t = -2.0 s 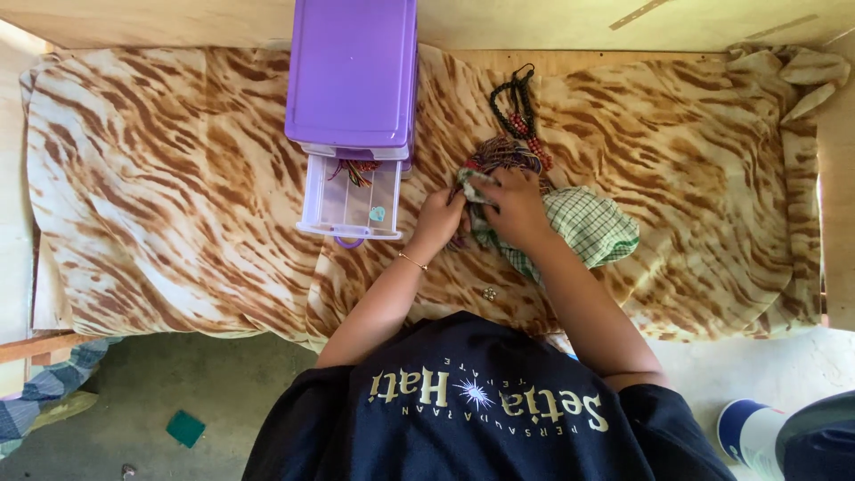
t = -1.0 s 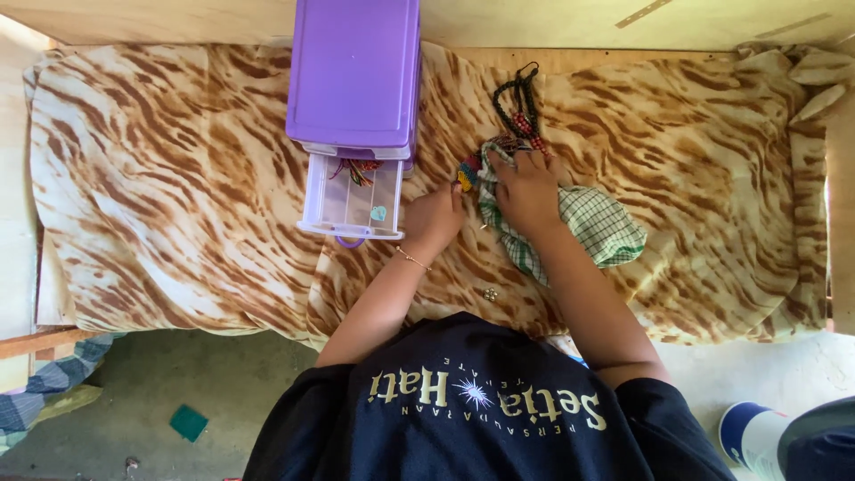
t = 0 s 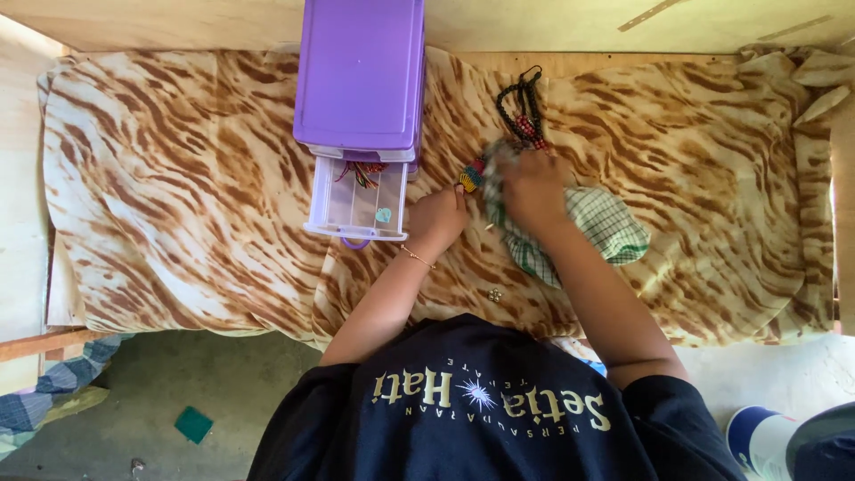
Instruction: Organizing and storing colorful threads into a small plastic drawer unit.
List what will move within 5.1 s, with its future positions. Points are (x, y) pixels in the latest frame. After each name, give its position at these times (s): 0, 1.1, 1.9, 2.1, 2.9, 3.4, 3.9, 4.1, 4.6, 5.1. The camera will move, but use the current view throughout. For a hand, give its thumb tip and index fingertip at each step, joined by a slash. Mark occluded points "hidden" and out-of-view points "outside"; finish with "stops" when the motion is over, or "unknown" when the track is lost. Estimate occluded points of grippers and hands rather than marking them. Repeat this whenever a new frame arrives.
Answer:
multicolored bundle of threads: (473, 174) (474, 176) (495, 154) (472, 174) (475, 173) (485, 167) (482, 168) (494, 158) (492, 162) (475, 177)
right hand: (512, 181)/(498, 160) (506, 187)/(498, 175) (493, 197)/(476, 181) (506, 186)/(493, 165) (508, 183)/(504, 173) (489, 207)/(469, 189) (494, 201)/(489, 181) (498, 196)/(485, 183) (487, 207)/(476, 194) (507, 190)/(499, 163)

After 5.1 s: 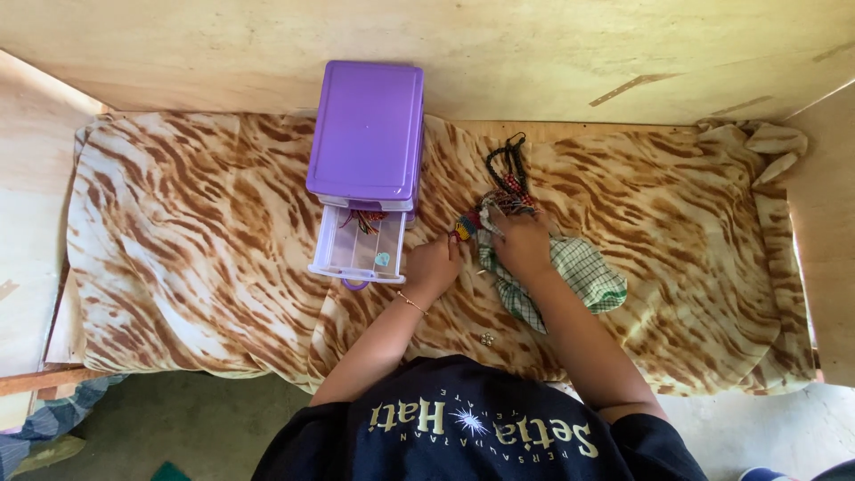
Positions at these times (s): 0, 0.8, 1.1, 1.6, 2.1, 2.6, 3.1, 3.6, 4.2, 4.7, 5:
multicolored bundle of threads: (468, 224) (470, 222) (484, 209) (482, 208) (468, 225) (487, 209) (482, 215) (469, 225) (486, 211) (482, 214) (470, 226)
right hand: (497, 236)/(489, 212) (508, 224)/(498, 197) (486, 236)/(473, 223) (482, 233)/(468, 222) (506, 226)/(493, 205) (489, 241)/(477, 234) (484, 254)/(463, 236) (504, 237)/(495, 232) (486, 242)/(475, 233) (477, 250)/(461, 230) (499, 234)/(491, 207)

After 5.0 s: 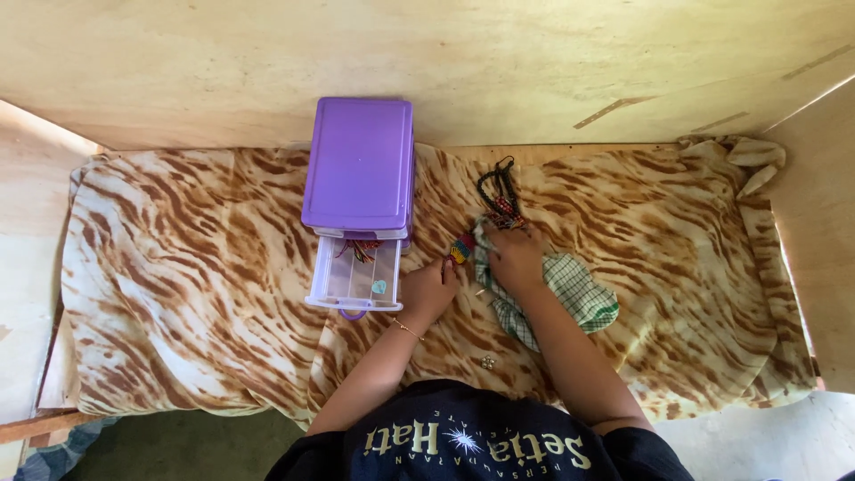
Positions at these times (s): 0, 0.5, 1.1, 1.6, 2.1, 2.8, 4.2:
multicolored bundle of threads: (464, 246) (462, 245) (479, 230) (477, 234) (477, 234) (479, 232) (464, 246)
right hand: (493, 253)/(483, 227) (491, 253)/(482, 241) (479, 266)/(463, 256) (476, 269)/(460, 253) (481, 261)/(469, 250) (481, 264)/(468, 251) (493, 256)/(486, 240)

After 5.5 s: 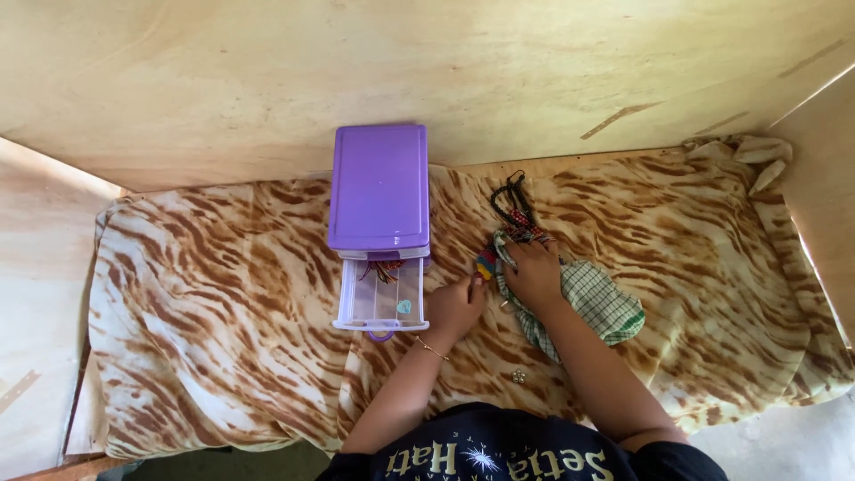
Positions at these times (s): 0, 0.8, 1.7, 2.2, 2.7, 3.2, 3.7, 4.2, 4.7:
multicolored bundle of threads: (486, 261) (491, 238) (490, 244) (487, 246) (488, 247) (489, 247) (497, 255) (495, 255) (482, 255)
left hand: (482, 280)/(478, 285) (486, 259)/(480, 273) (485, 256)/(478, 273) (486, 257)/(476, 276) (488, 259)/(479, 279) (488, 260)/(478, 279) (504, 267)/(503, 276) (486, 251)/(500, 247) (482, 256)/(479, 235)

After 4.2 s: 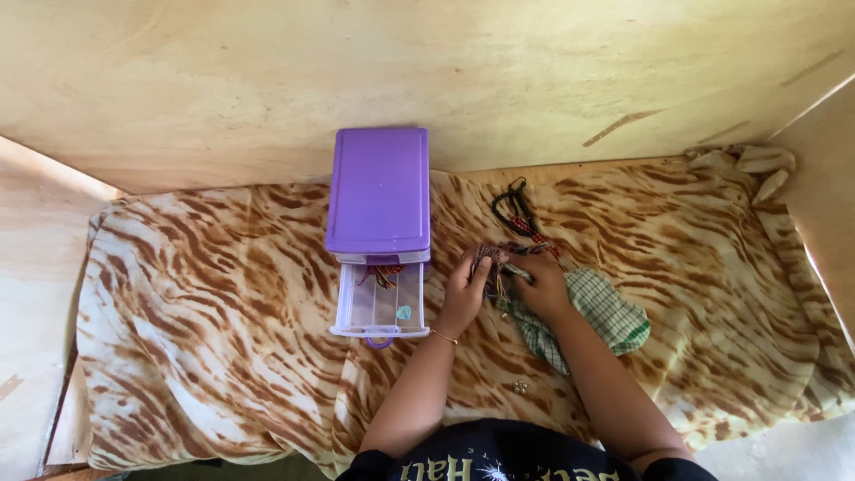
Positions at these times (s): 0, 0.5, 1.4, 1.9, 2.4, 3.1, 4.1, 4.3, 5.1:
green and white checkered cloth: (586, 307) (576, 304) (569, 307) stops
multicolored bundle of threads: (496, 262) (483, 261) (475, 255) (464, 256) (477, 267) (472, 243) (473, 245) (464, 247) (475, 266)
left hand: (487, 257)/(502, 253) (483, 262)/(479, 241) (462, 241)/(466, 236) (461, 237)/(468, 256) (481, 258)/(493, 242) (477, 237)/(487, 233) (481, 244)/(489, 233) (466, 236)/(472, 226) (469, 242)/(489, 240)
right hand: (514, 277)/(506, 256) (496, 258)/(497, 246) (495, 260)/(487, 240) (500, 271)/(486, 251) (500, 262)/(491, 245) (501, 269)/(485, 256) (488, 277)/(482, 269) (483, 284)/(482, 279) (501, 261)/(487, 253)

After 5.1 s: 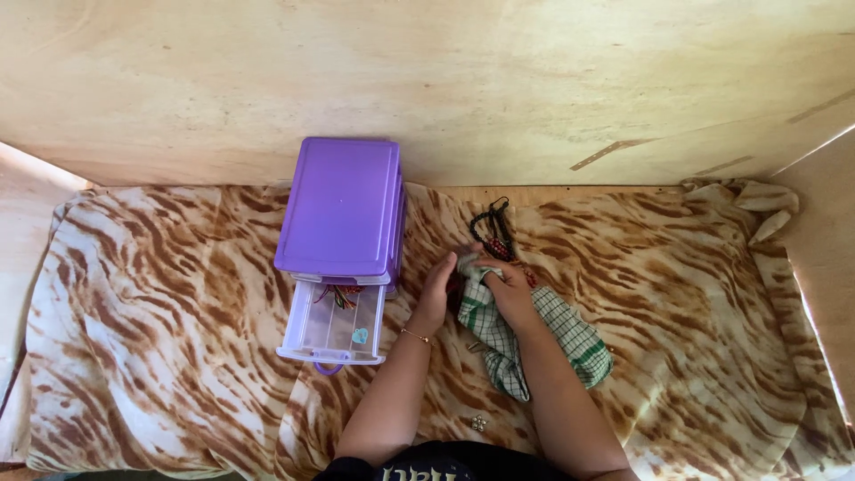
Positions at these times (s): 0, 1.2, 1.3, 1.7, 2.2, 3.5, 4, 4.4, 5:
multicolored bundle of threads: (457, 278) (445, 261) (442, 262) (444, 253) (449, 268) (479, 299) (481, 305) (477, 302) (471, 306)
left hand: (451, 253)/(475, 251) (446, 249)/(461, 243) (439, 248)/(456, 245) (447, 255)/(464, 242) (417, 254)/(447, 273) (487, 286)/(491, 288) (475, 303)/(488, 314) (478, 276)/(497, 288) (495, 285)/(480, 301)
right hand: (486, 274)/(473, 265) (469, 294)/(461, 286) (475, 288)/(466, 283) (454, 299)/(460, 269) (483, 279)/(487, 259) (497, 267)/(496, 253) (510, 262)/(510, 252) (506, 262)/(504, 257) (502, 274)/(490, 264)

